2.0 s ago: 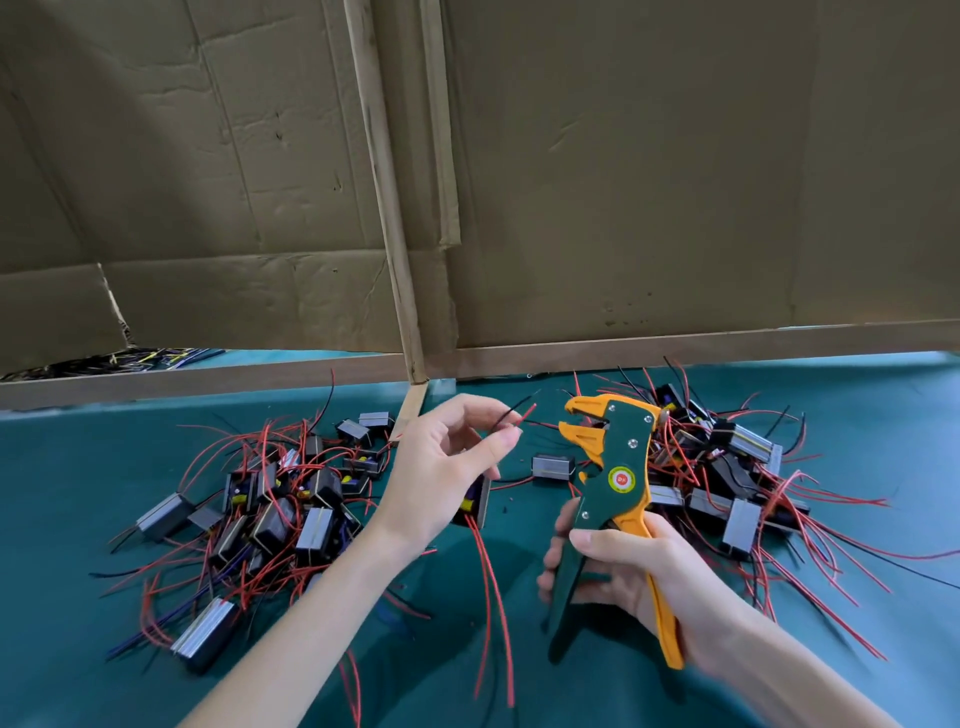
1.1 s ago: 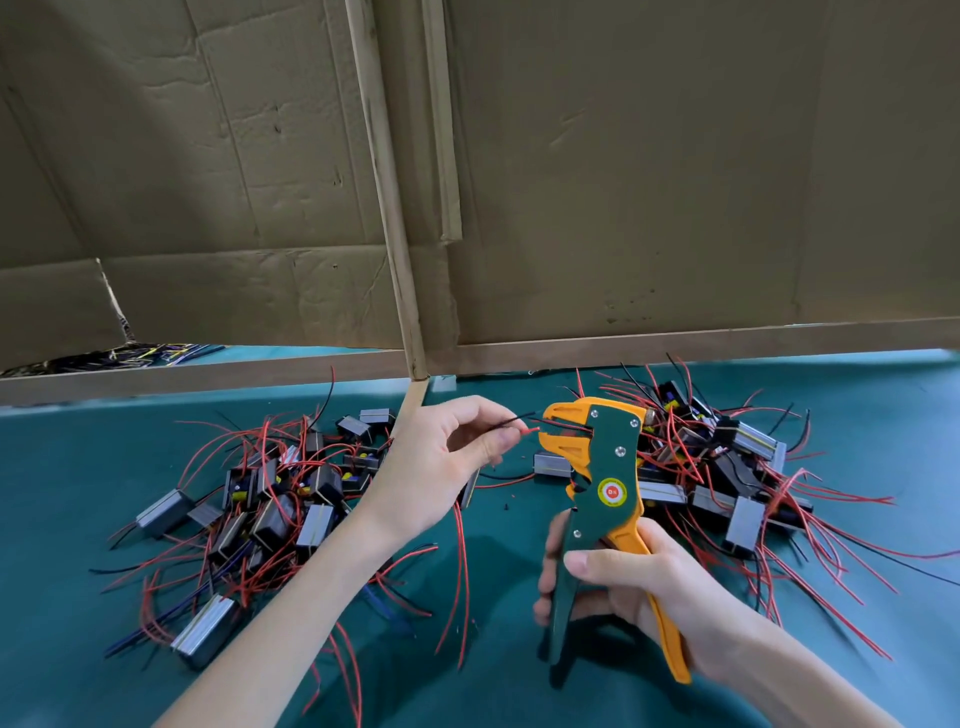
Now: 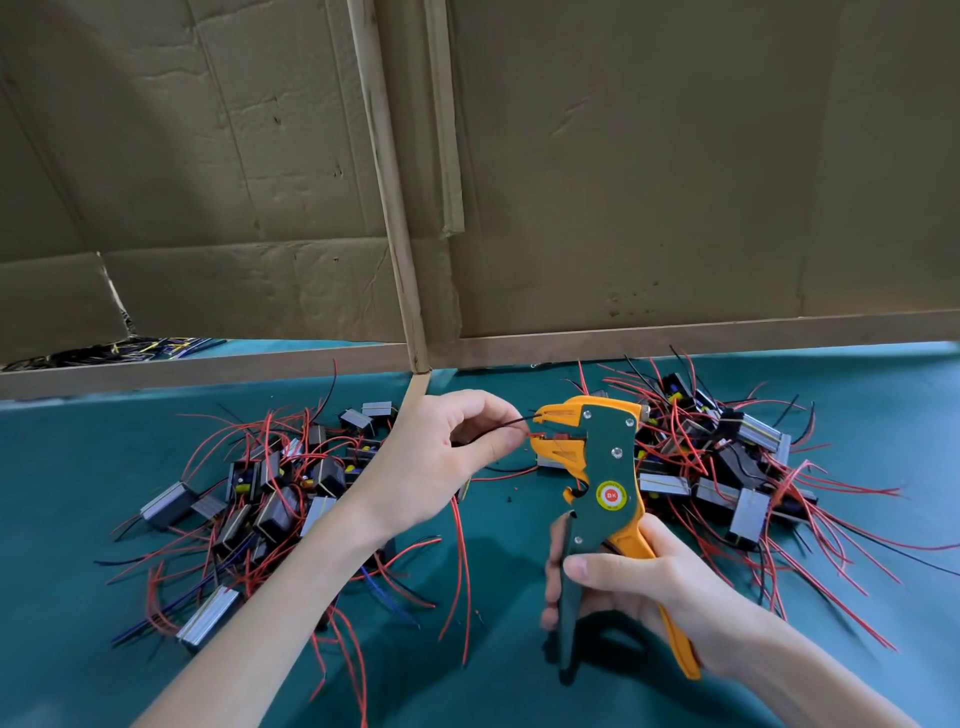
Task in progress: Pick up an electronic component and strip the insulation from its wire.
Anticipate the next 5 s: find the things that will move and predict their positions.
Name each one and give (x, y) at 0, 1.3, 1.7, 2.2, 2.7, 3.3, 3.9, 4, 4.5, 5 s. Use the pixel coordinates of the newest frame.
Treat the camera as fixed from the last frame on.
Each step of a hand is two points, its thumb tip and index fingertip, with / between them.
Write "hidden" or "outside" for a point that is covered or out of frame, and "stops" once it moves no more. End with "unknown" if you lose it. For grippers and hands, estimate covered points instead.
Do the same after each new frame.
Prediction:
green and yellow wire stripper: (607, 495) (610, 504) (630, 490) (628, 479) (613, 496) (611, 501) (616, 510) (621, 502) (611, 488) (610, 498)
small black module with wires: (461, 488) (452, 494) (476, 496) (446, 471) (454, 489) (445, 498) (441, 498) (440, 498) (442, 492) (453, 486)
left hand: (524, 434)/(530, 434) (521, 441)/(523, 442) (529, 451)/(535, 452) (506, 426)/(515, 419) (512, 433)/(529, 435) (512, 440)/(529, 448) (508, 447)/(527, 454) (508, 451)/(529, 453) (500, 438)/(523, 442) (511, 416)/(525, 438)
right hand: (558, 576)/(547, 550) (548, 583)/(555, 573) (546, 548)/(594, 585) (566, 555)/(552, 533) (554, 582)/(540, 557) (553, 583)/(543, 562) (551, 584)/(561, 560) (554, 570)/(571, 560) (559, 565)/(540, 552) (553, 580)/(536, 557)

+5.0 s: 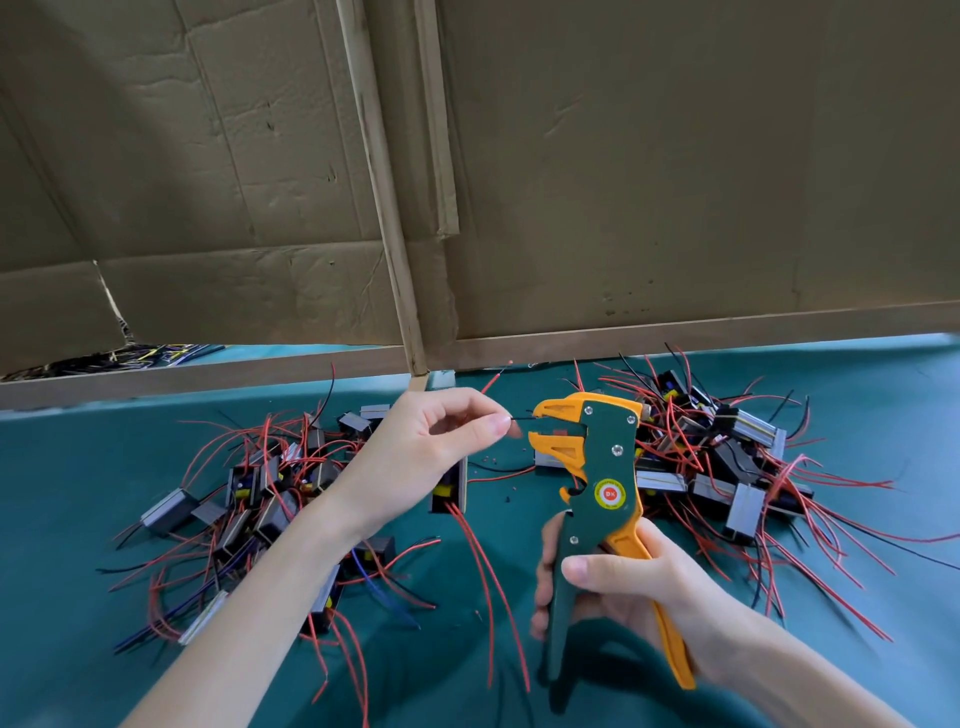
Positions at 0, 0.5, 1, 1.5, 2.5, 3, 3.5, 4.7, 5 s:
green and yellow wire stripper: (606, 495) (605, 501) (604, 502) (612, 505) (630, 469) (648, 463) (655, 456) (683, 443) (678, 445)
small black module with wires: (450, 486) (451, 499) (452, 501) (453, 501) (457, 464) (669, 321) hidden hidden hidden
small black module with wires: (547, 462) (547, 462) (547, 462) (547, 462) (547, 462) (547, 462) (547, 462) (521, 449) (510, 434)
left hand: (507, 416)/(520, 438) (517, 430)/(529, 451) (519, 436)/(527, 456) (515, 437)/(527, 454) (494, 393)/(518, 400) (621, 265)/(638, 248) (639, 338)/(650, 302) (498, 443)/(500, 437) (487, 431)/(511, 419)
right hand: (550, 578)/(534, 555) (549, 575)/(536, 557) (548, 576)/(537, 559) (554, 585)/(561, 570) (569, 536)/(552, 509) (589, 521)/(567, 495) (597, 514)/(575, 488) (615, 485)/(604, 465) (613, 490)/(602, 469)

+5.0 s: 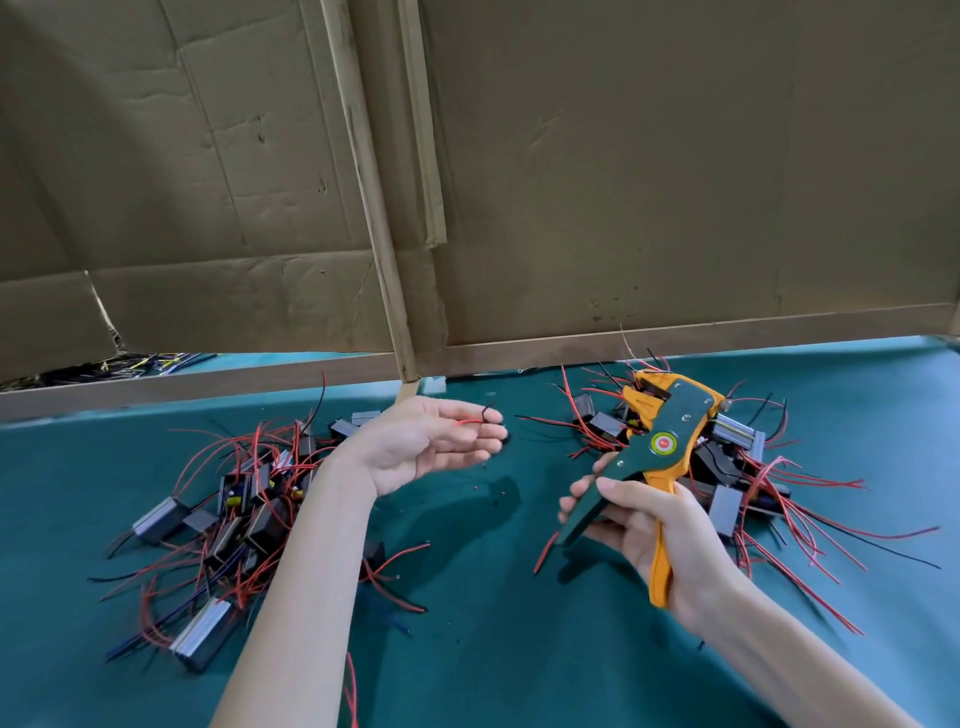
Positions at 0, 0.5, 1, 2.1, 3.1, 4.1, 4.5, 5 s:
green and yellow wire stripper: (658, 449) (650, 448) (629, 457) (609, 475) (609, 479) (636, 467) (631, 458) (624, 459)
small black module with wires: (497, 440) (473, 421) (456, 447) (467, 456) (464, 456) (493, 467) (458, 471) (497, 478)
left hand: (475, 437)/(498, 424) (473, 369)/(488, 345) (503, 383)/(522, 377) (539, 407)/(540, 416) (538, 411)/(534, 420) (511, 375)/(504, 412) (510, 382)/(487, 416) (536, 400)/(557, 429)
right hand: (596, 493)/(586, 473) (588, 500)/(577, 478) (573, 523)/(556, 498) (557, 550)/(540, 519) (552, 535)/(551, 533) (564, 511)/(600, 545) (572, 514)/(557, 496) (569, 520)/(553, 503)

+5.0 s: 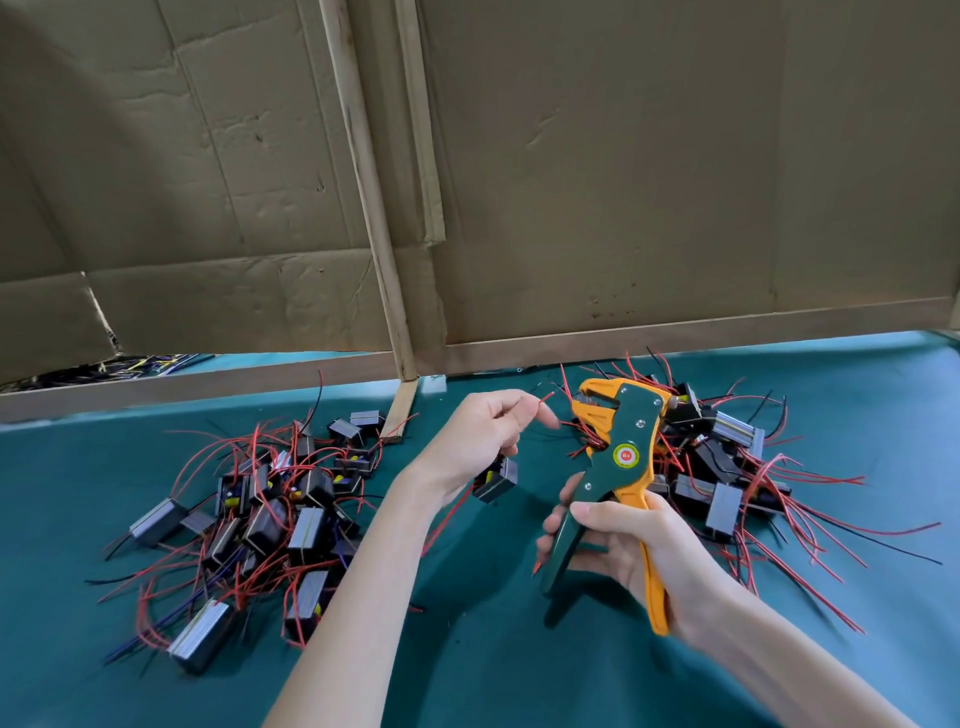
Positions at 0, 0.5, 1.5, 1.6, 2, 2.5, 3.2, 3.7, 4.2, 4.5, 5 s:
green and yellow wire stripper: (622, 458) (611, 468) (599, 490) (598, 492) (593, 499) (597, 501) (601, 480) (593, 479) hidden hidden hidden
small black module with wires: (495, 477) (489, 467) (448, 474) (446, 474) (434, 479) (429, 478) (466, 483) (518, 353) (617, 371) (648, 377) hidden
left hand: (534, 398)/(555, 428) (543, 405)/(549, 418) (527, 417)/(525, 439) (533, 426)/(521, 443) (521, 429)/(515, 452) (521, 438)/(519, 453) (514, 425)/(521, 438) (525, 259)/(534, 260) unknown
right hand: (568, 519)/(552, 502) (557, 535)/(546, 513) (552, 562)/(541, 537) (553, 566)/(543, 540) (547, 573)/(540, 548) (544, 543)/(558, 558) (539, 538)/(541, 540) (552, 551)/(537, 542) unknown

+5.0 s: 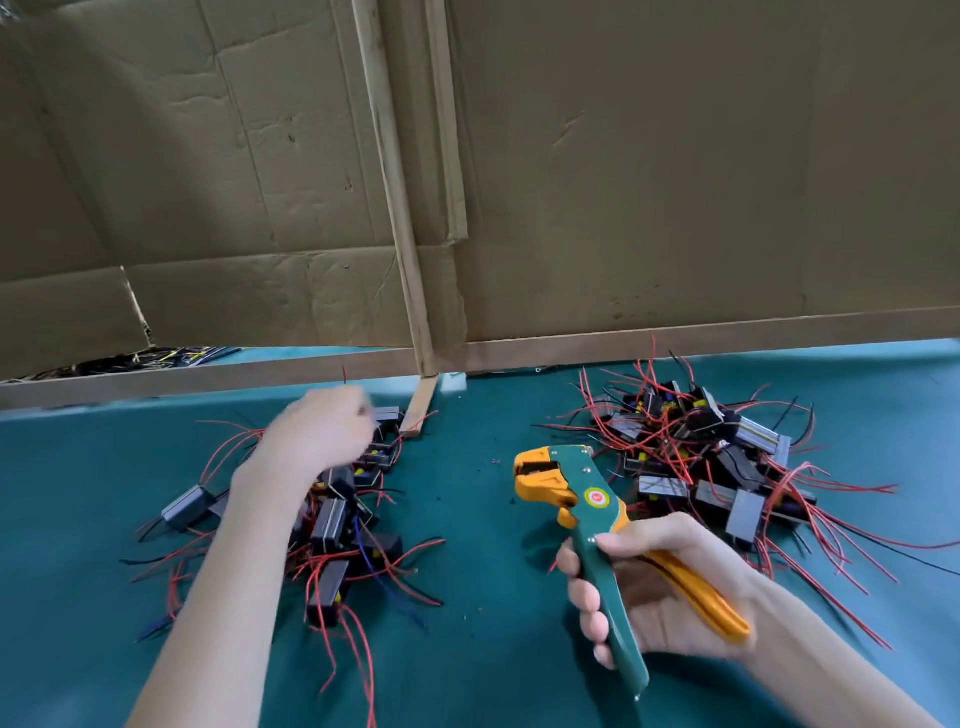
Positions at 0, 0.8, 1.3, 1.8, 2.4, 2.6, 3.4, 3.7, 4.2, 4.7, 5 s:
green and yellow wire stripper: hidden (620, 473) (629, 465) (621, 472) (609, 480) (600, 486) (590, 504) (592, 503) (587, 516) (589, 524) (592, 525)
small black module with wires: (339, 479) (433, 387) (493, 477) (493, 529) (494, 516) (498, 514) (479, 523) (474, 522) (459, 527) stops

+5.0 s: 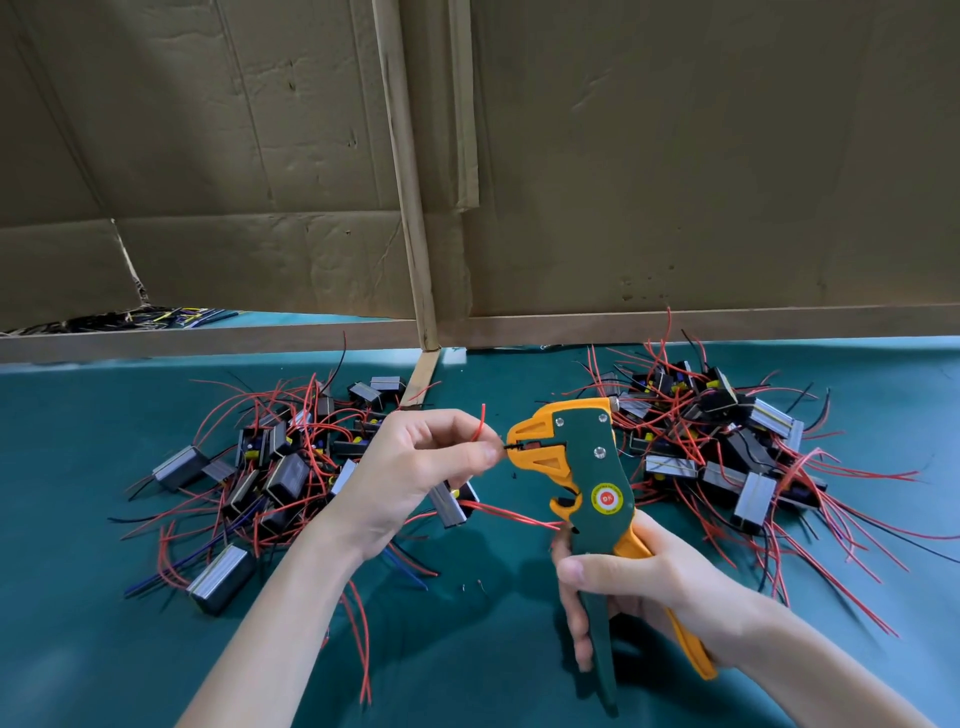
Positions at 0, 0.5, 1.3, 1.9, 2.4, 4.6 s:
green and yellow wire stripper: (603, 500) (615, 478) (601, 487) (598, 492) (596, 497) (626, 453)
small black module with wires: (453, 503) (473, 500) (451, 439) (447, 442) (448, 446) (834, 567)
left hand: (500, 457)/(502, 466) (502, 435)/(514, 452) (509, 429)/(519, 435) (508, 440)/(508, 451) (510, 445)/(509, 457) (474, 403)/(505, 390)
right hand: (553, 572)/(563, 568) (549, 548)/(585, 578) (551, 568)/(537, 554) (553, 579)/(540, 562) (549, 576)/(541, 568) (579, 502)/(554, 495)

